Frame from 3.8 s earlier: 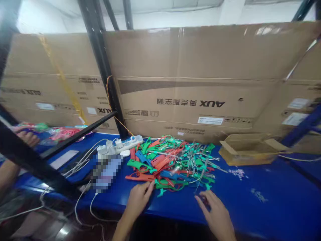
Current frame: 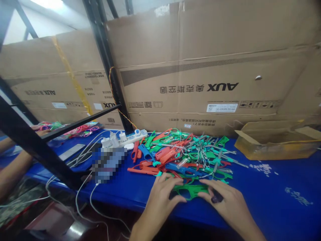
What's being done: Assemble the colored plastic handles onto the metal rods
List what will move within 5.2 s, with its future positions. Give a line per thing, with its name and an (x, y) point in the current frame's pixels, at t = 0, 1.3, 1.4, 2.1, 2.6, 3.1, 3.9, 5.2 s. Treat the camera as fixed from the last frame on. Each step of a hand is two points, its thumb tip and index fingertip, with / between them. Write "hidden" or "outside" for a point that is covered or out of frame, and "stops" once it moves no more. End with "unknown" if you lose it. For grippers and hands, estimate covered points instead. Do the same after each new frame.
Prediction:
green plastic handle shell: (191, 191) (184, 194) (184, 195) (180, 191) (179, 191) (179, 189) stops
metal rod with wires and teal trigger: hidden (164, 187) (164, 187) (167, 193) (168, 190) (169, 190) (168, 193) (171, 193)
dark-handled screwdriver: (217, 197) (209, 201) (209, 202) (204, 198) (205, 201) (206, 201) (206, 207) (205, 201)
left hand: (187, 202)/(184, 182) (164, 192)/(168, 185) (164, 191)/(167, 183) (166, 194)/(170, 193) (164, 193)/(169, 190) (167, 194)/(171, 192) (170, 194)/(171, 193) (171, 194)/(173, 193)
right hand: (199, 193)/(199, 182) (197, 198)/(193, 195) (197, 199)/(194, 197) (193, 193)/(188, 187) (192, 194)/(186, 188) (196, 193)/(189, 189) (194, 200)/(189, 199) (195, 198)/(194, 203)

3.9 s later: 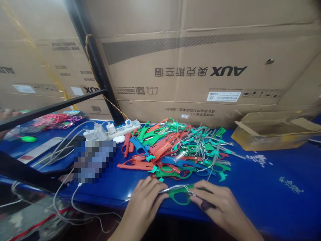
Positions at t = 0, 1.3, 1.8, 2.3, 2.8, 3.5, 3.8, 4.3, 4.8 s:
green plastic handle shell: (182, 193) (182, 190) (182, 189) (183, 184) (182, 190) stops
metal rod with wires and teal trigger: (165, 191) (168, 191) (169, 187) (170, 183) (169, 185) stops
dark-handled screwdriver: (208, 205) (205, 196) (204, 194) (205, 189) (206, 194) (203, 196) (209, 195) (207, 194) (203, 193)
left hand: (167, 192)/(168, 190) (168, 192)/(170, 190) (168, 187)/(171, 182) (172, 186)/(173, 184) (169, 187)/(173, 184) (170, 189)/(174, 188) (169, 190)/(174, 189) (170, 189)/(173, 189) (168, 187)/(172, 188)
right hand: (194, 198)/(188, 196) (195, 194)/(193, 199) (195, 192)/(192, 196) (196, 189)/(193, 192) (195, 192)/(193, 195) (196, 190)/(193, 191) (198, 192)/(195, 194) (195, 192)/(193, 192) (191, 194)/(191, 193)

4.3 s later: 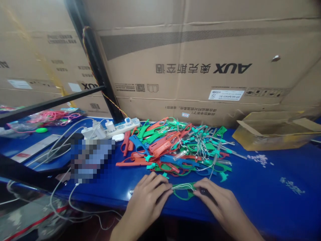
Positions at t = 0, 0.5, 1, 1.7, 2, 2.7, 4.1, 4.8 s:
metal rod with wires and teal trigger: (172, 188) (171, 187) (169, 187) (168, 188) (168, 188) (160, 186) (161, 182) (165, 181)
dark-handled screwdriver: (208, 195) (204, 194) (204, 195) (203, 196) (204, 198) (194, 196) (193, 199) (194, 196)
left hand: (170, 189)/(173, 189) (168, 188)/(172, 188) (169, 190)/(173, 188) (168, 188)/(170, 191) (166, 188)/(168, 190) (158, 184)/(161, 186) (158, 185)/(162, 178) (168, 178)/(167, 181)
right hand: (196, 193)/(193, 192) (192, 195)/(191, 194) (192, 195)/(192, 194) (190, 195)/(191, 194) (192, 195)/(189, 196) (184, 192)/(182, 195) (183, 196)/(180, 194) (182, 192)/(180, 193)

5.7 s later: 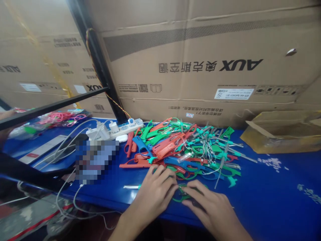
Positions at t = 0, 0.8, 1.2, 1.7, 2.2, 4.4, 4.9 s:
left hand: (178, 184)/(177, 186) (179, 184)/(180, 187) (165, 188)/(168, 183) (162, 191)/(166, 189) (162, 188)/(166, 186) outside/(187, 234) (167, 194)/(168, 182)

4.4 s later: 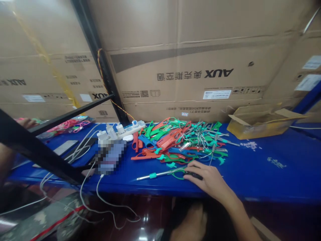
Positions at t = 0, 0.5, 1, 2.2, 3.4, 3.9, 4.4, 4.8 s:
green plastic handle shell: (182, 173) (182, 173) (181, 170) (189, 168) stops
dark-handled screwdriver: (196, 175) (197, 177) (203, 171) (200, 178) stops
left hand: (190, 215)/(191, 207) (172, 173)/(172, 165) (162, 167)/(165, 163) (188, 175)/(191, 173) (175, 169)/(177, 171) (174, 170)/(177, 171) (175, 166)/(176, 170) (176, 168)/(176, 173)
right hand: (184, 175)/(184, 173) (185, 179)/(183, 171) (193, 167)/(190, 167) (192, 175)/(184, 169) (190, 175)/(187, 174) stops

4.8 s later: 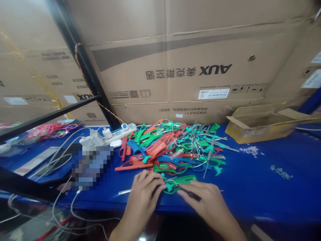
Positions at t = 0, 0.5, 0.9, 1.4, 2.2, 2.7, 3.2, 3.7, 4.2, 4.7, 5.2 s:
dark-handled screwdriver: (194, 196) (194, 197) (194, 195) (193, 194) (192, 196) (193, 197) (195, 192) (194, 196) (193, 195) (192, 195) (182, 195)
left hand: (165, 183)/(166, 188) (168, 182)/(166, 186) (169, 182)/(166, 185) (167, 179)/(167, 182) (167, 179)/(168, 183) (168, 178)/(168, 183) (167, 178)/(167, 182) (167, 177)/(167, 183) (167, 178)/(167, 183) (165, 179)/(167, 184) (166, 180)/(168, 180)
right hand: (180, 192)/(177, 189) (180, 192)/(176, 189) (180, 192)/(176, 188) (179, 192)/(175, 187) (178, 193)/(175, 184) (178, 194)/(174, 185) (182, 188)/(178, 177) (182, 189)/(176, 183) (181, 189)/(175, 183) (182, 191)/(176, 181) (169, 192)/(166, 187)

